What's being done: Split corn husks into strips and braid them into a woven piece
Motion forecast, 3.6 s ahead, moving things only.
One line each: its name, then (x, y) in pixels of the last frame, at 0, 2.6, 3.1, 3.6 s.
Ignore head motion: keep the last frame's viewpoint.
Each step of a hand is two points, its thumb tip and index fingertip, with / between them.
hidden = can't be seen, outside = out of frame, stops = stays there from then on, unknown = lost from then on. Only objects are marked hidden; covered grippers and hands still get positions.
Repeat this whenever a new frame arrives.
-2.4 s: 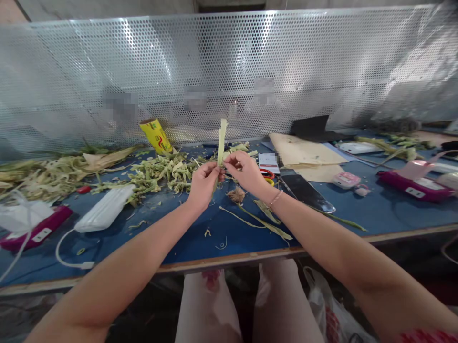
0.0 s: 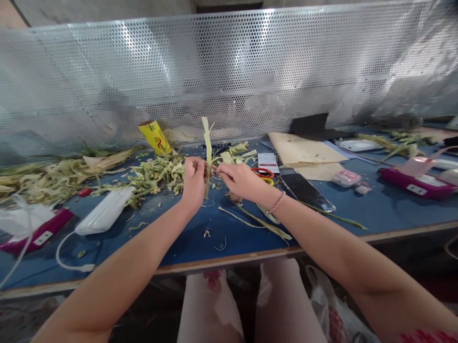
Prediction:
bundle of pale green corn husk strips: (209, 159) (199, 167) stops

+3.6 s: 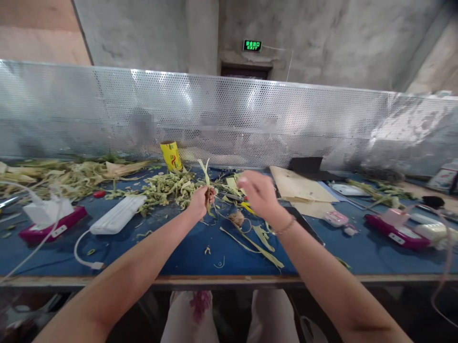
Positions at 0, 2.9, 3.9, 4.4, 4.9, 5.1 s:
bundle of pale green corn husk strips: (208, 187) (225, 175) (233, 180) (229, 180) (228, 178) (223, 180)
left hand: (210, 187)/(209, 190) (222, 189)/(220, 188) (227, 193)/(224, 188) (230, 189)/(223, 185) (224, 184)/(222, 186) (221, 182)/(220, 183)
right hand: (237, 185)/(233, 192) (221, 188)/(215, 179) (232, 188)/(230, 190) (231, 187)/(229, 189) (225, 188)/(231, 186) (224, 194)/(225, 195)

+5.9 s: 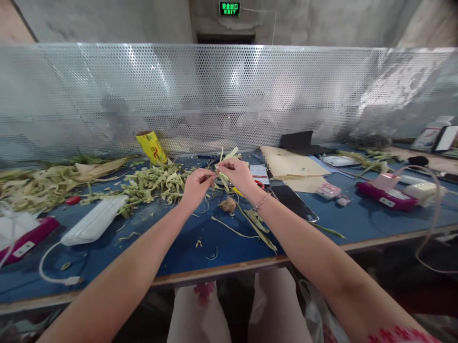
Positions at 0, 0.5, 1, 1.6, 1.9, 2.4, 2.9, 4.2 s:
bundle of pale green corn husk strips: (223, 170) (218, 163) (216, 164) (213, 171) (217, 167) (217, 166) (214, 165) (220, 168)
right hand: (218, 168)/(217, 168) (219, 169)/(214, 166) (214, 173)/(204, 171) (213, 175)/(204, 176) (214, 177)/(206, 174) (216, 173)/(211, 174) (217, 173)/(213, 176) (211, 174)/(215, 179)

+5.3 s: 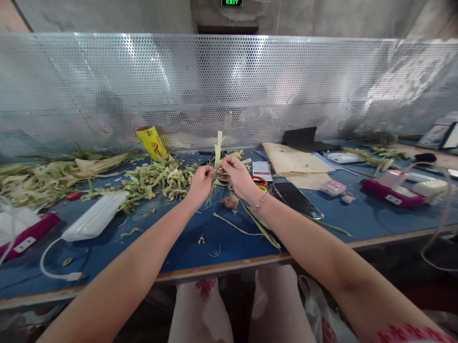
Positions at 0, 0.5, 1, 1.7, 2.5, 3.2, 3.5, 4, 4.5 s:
bundle of pale green corn husk strips: (218, 161) (213, 164) (219, 173) (218, 170) (219, 175) (212, 175) (212, 172) (193, 168) (190, 164)
scissors with red and yellow handles: (258, 183) (258, 183) (258, 183) (258, 183) (258, 183) (258, 183) (258, 183) (242, 185) (228, 161)
left hand: (213, 171)/(214, 174) (215, 175)/(216, 177) (221, 169)/(217, 175) (218, 174)/(217, 177) (215, 171)/(210, 181) (215, 171)/(209, 177) (211, 170)/(209, 177) (197, 168)/(192, 172) (199, 170)/(191, 166)
right hand: (221, 162)/(225, 165) (220, 165)/(222, 168) (224, 160)/(227, 164) (227, 158)/(230, 162) (222, 159)/(226, 164) (208, 175)/(215, 181) (214, 167)/(217, 173) (243, 188)/(242, 184) (230, 169)/(236, 166)

